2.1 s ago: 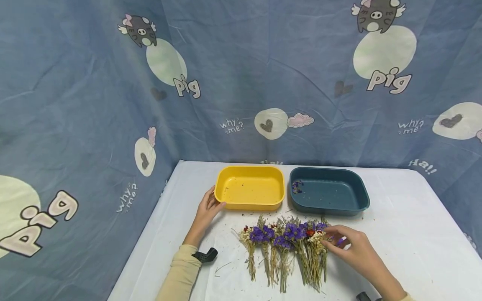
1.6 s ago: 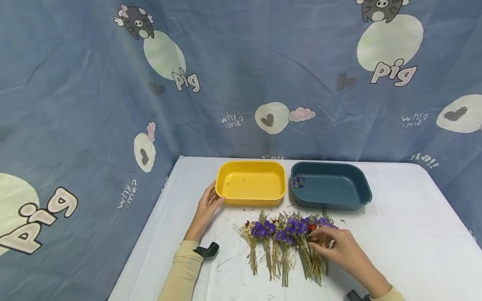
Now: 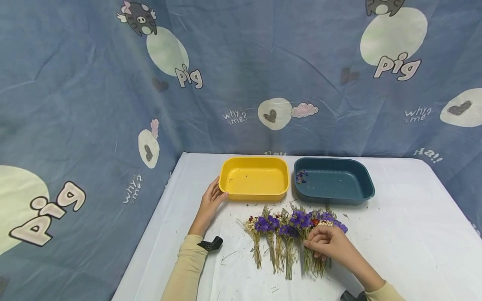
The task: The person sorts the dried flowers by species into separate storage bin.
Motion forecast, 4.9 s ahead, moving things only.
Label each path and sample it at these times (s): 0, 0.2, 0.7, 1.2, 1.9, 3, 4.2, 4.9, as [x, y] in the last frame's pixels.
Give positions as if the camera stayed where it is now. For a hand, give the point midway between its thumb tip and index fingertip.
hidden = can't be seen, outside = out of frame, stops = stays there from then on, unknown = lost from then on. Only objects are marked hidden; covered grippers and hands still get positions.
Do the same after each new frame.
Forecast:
purple dried flower bunch: [304, 231] [305, 229] [303, 218] [297, 202] [282, 183] [263, 171] [259, 181] [259, 180]
right hand: [298, 241] [298, 239] [297, 227] [291, 209] [276, 188] [259, 175] [258, 183] [259, 179]

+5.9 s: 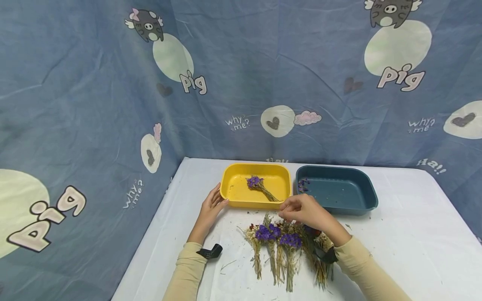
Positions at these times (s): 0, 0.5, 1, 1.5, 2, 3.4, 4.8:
purple dried flower bunch: [290, 250] [290, 250] [290, 250] [289, 251] [289, 251] [292, 247] [290, 224]
right hand: [272, 212] [278, 229] [283, 246] [284, 257] [281, 260] [286, 251] [283, 227]

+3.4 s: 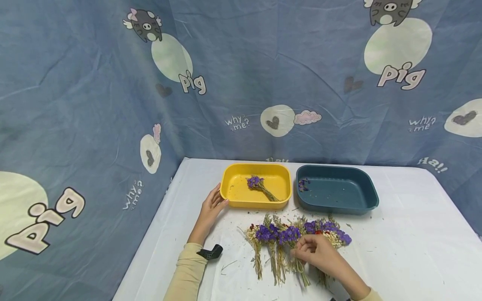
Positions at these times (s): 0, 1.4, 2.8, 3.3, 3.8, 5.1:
purple dried flower bunch: [292, 247] [291, 224] [278, 189] [273, 183] [270, 181] [268, 183]
right hand: [286, 251] [283, 227] [271, 192] [265, 185] [262, 183] [263, 190]

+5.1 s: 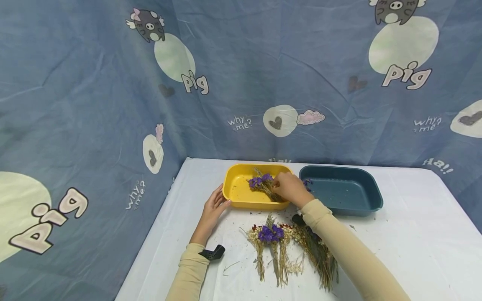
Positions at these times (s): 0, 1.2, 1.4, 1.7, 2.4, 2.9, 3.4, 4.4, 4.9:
purple dried flower bunch: [273, 243] [273, 243] [273, 243] [273, 243] [273, 243] [273, 243] [273, 243] [275, 232] [287, 203]
right hand: [266, 191] [273, 206] [271, 213] [270, 228] [267, 251] [269, 251] [268, 258] [271, 245] [280, 216]

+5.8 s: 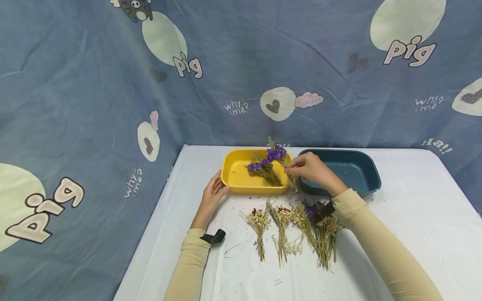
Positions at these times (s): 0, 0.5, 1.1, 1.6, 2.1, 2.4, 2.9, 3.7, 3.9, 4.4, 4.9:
purple dried flower bunch: [282, 162] [270, 162] [260, 169] [257, 172] [255, 176] stops
right hand: [277, 171] [267, 168] [259, 174] [257, 181] [257, 179] [261, 174] [273, 166] [294, 178] [299, 186] [312, 202] [332, 225]

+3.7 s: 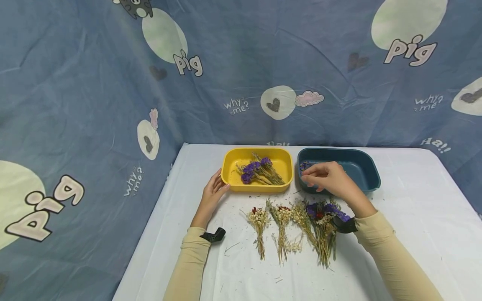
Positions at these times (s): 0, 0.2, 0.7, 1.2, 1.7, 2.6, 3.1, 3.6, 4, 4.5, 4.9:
purple dried flower bunch: [339, 217] [339, 217] [339, 217] [339, 217] [340, 222] [342, 220] [343, 218] [346, 214] [350, 210] [348, 215] [350, 212]
right hand: [295, 177] [299, 184] [313, 201] [332, 223] [328, 238] [333, 236] [336, 230] [341, 227] [346, 222] [346, 226] [348, 221]

